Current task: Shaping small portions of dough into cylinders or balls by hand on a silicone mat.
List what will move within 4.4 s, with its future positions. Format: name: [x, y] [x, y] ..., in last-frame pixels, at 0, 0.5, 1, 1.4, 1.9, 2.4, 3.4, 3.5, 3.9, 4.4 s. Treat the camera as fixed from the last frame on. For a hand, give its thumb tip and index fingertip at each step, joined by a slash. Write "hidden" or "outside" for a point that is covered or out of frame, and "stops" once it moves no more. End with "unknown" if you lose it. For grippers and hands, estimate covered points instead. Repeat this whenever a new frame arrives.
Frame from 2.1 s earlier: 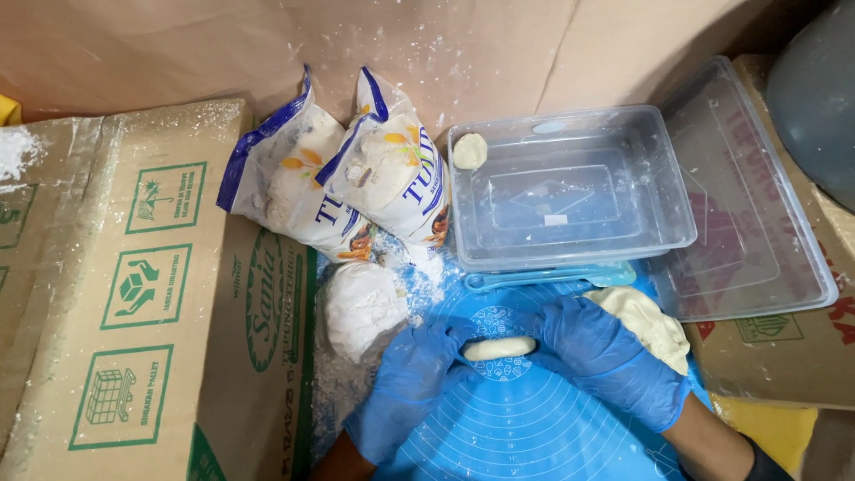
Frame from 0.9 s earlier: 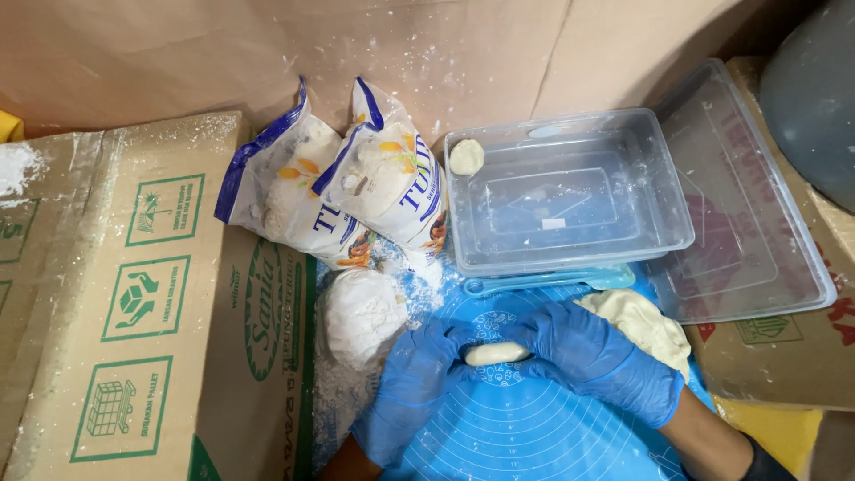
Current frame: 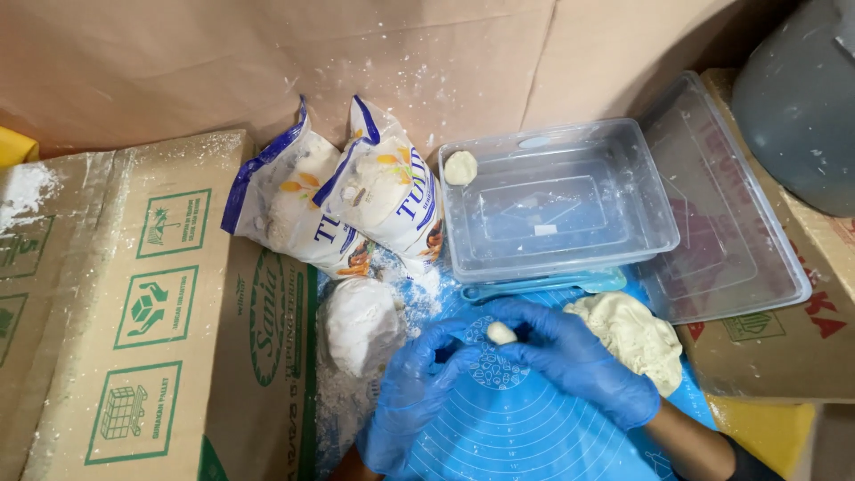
small dough cylinder: [501, 334] [641, 184] [618, 204] [623, 213] [630, 223] [637, 235] [636, 222] stops
left hand: [475, 356]/[470, 327] [481, 365]/[471, 345] stops
right hand: [508, 349]/[495, 315] [623, 197]/[636, 137] [626, 216]/[607, 180] [629, 211]/[617, 204] [622, 207]/[627, 195] [632, 194]/[637, 183] [644, 189]/[642, 174] [643, 196]/[633, 177] [633, 199]/[643, 206] [631, 201]/[652, 226]

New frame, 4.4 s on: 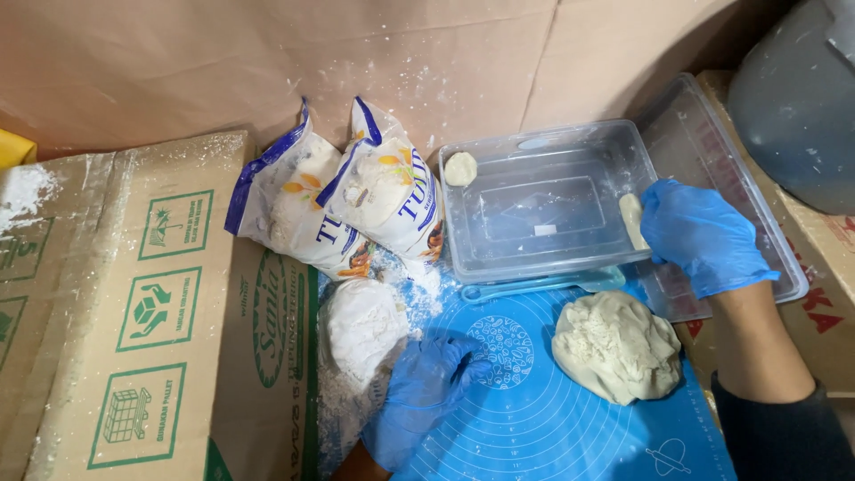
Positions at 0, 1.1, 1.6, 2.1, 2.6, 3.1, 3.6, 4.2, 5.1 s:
small dough cylinder: [633, 222] [635, 242] [644, 221] [658, 189] [496, 322] [491, 332] [503, 340] [496, 352] [500, 355]
left hand: [478, 367]/[475, 350] [471, 361]/[472, 347] [477, 363]/[474, 348] [481, 364]/[474, 348] [472, 349]/[474, 326] [469, 352]/[459, 331] [461, 343]/[451, 326] [463, 343]/[461, 315] [464, 348]/[454, 322]
right hand: [629, 201]/[650, 226] [627, 204]/[624, 201] [621, 206]/[616, 206] [649, 188]/[655, 167] [508, 334]/[497, 315] [484, 352]/[475, 323] [489, 356]/[478, 335] [483, 367]/[463, 317] [617, 341]/[616, 313]

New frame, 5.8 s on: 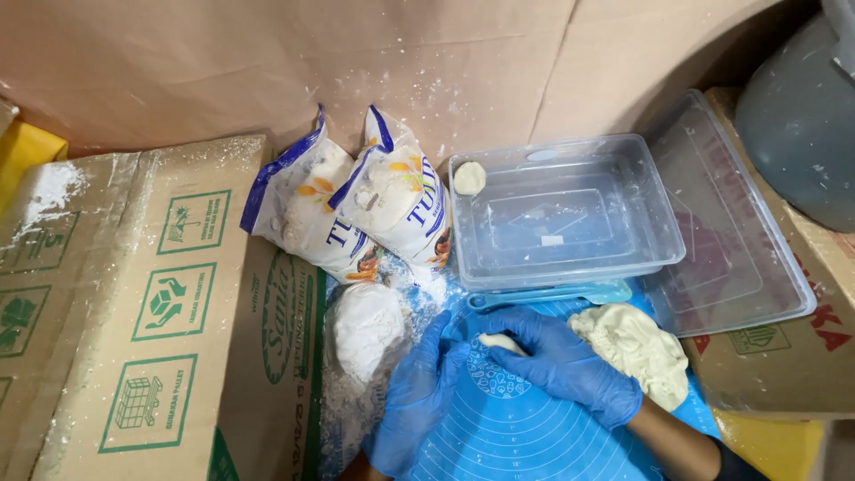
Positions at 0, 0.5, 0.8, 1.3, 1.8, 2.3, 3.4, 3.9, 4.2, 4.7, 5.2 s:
small dough cylinder: [502, 343] [516, 347] [537, 366] [514, 350] [530, 351] [522, 360] hidden hidden hidden hidden hidden
left hand: [465, 346]/[443, 316] [464, 348]/[443, 317] [465, 347]/[444, 317] [469, 350]/[450, 320] [466, 347]/[449, 321] [475, 350]/[460, 307] [515, 333]/[496, 258] [490, 302]/[498, 286] [500, 313]/[482, 246] [534, 336]/[539, 266] [555, 350]/[549, 277]
right hand: [494, 349]/[483, 330] [509, 327]/[488, 318] [523, 311]/[532, 364] [514, 326]/[490, 330] [518, 308]/[510, 333] [516, 325]/[494, 310] [507, 350]/[499, 285] [506, 339]/[500, 275] [509, 323]/[506, 265] [557, 296]/[551, 241] [568, 296]/[561, 241]

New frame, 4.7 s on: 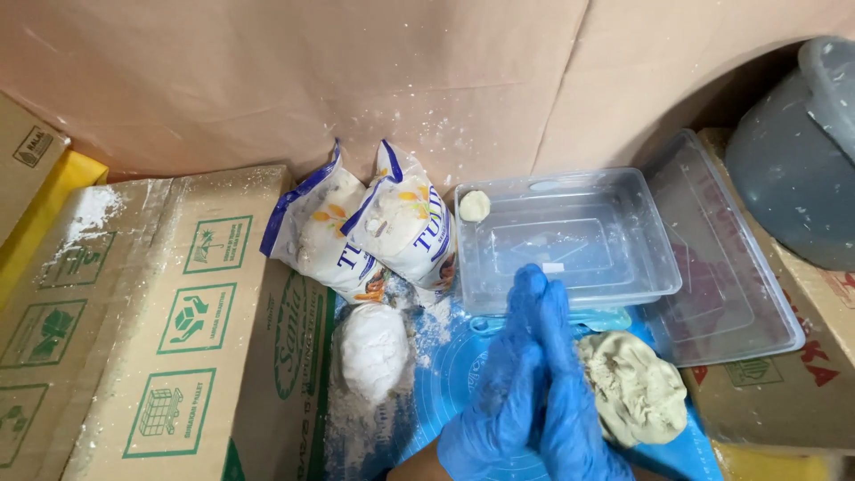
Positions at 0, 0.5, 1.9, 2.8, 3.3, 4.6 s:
small dough cylinder: hidden hidden [543, 364] [515, 384] [490, 398] hidden
left hand: [534, 357]/[540, 289] [554, 371]/[549, 300] [547, 368]/[516, 283] [450, 323]/[433, 286] [434, 330]/[419, 297] [447, 339]/[436, 306]
right hand: [558, 319]/[553, 266] [568, 318]/[563, 265] [581, 312]/[567, 261] [505, 397]/[502, 372] [478, 388]/[468, 330] [481, 467]/[447, 391]

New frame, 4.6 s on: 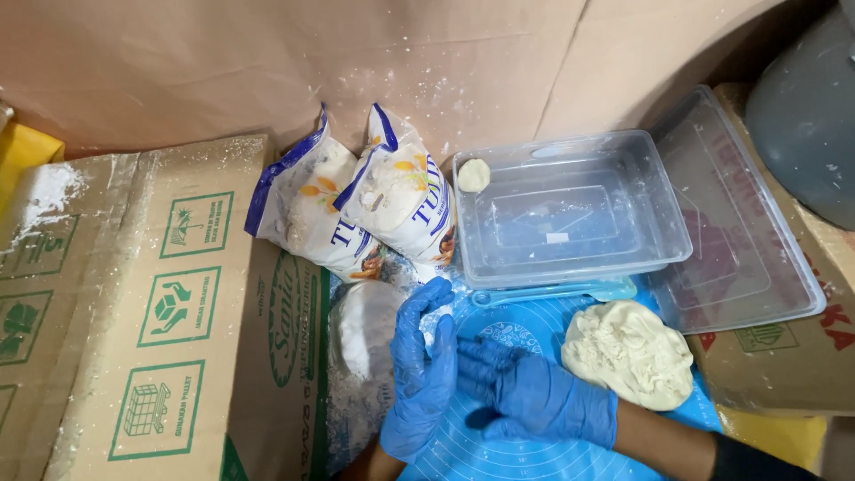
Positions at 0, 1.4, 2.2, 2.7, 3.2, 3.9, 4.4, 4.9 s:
small dough cylinder: hidden [520, 349] [653, 219] [641, 220] [644, 226] [648, 235] [647, 247] hidden
left hand: [447, 320]/[434, 286] [451, 316]/[451, 295] [499, 343]/[486, 344] stops
right hand: [485, 447]/[447, 373] [527, 336]/[507, 331] [638, 215]/[656, 192] [630, 227]/[644, 214] [652, 217]/[652, 214] [650, 189]/[645, 189] [644, 204]/[648, 205] [634, 215]/[641, 215]

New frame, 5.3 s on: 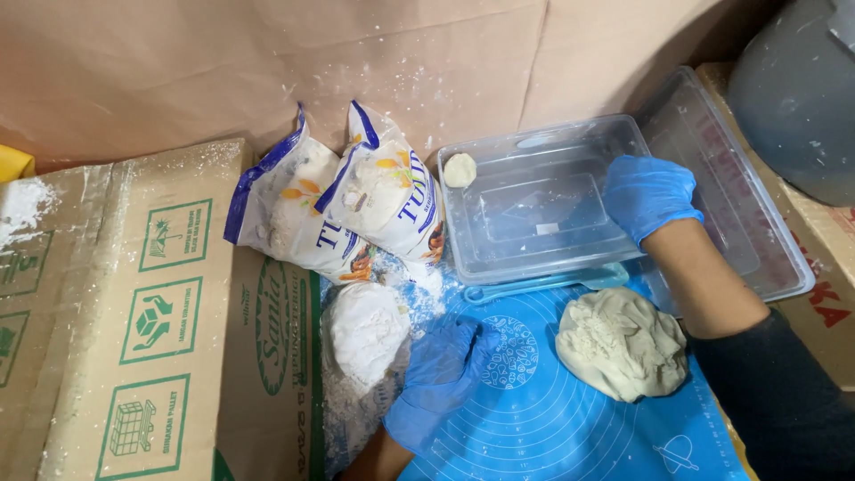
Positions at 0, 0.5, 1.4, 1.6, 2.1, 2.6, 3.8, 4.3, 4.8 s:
small dough cylinder: hidden hidden [632, 211] [632, 211] [632, 211] [632, 211] [632, 211] [633, 222] [625, 227]
right hand: [622, 187]/[622, 190] [632, 180]/[639, 174] [648, 206]/[655, 212] [657, 201]/[667, 197] [629, 180]/[632, 177] [629, 178]/[628, 175] [633, 197]/[650, 213] [633, 191]/[620, 186] [633, 211]/[623, 209]

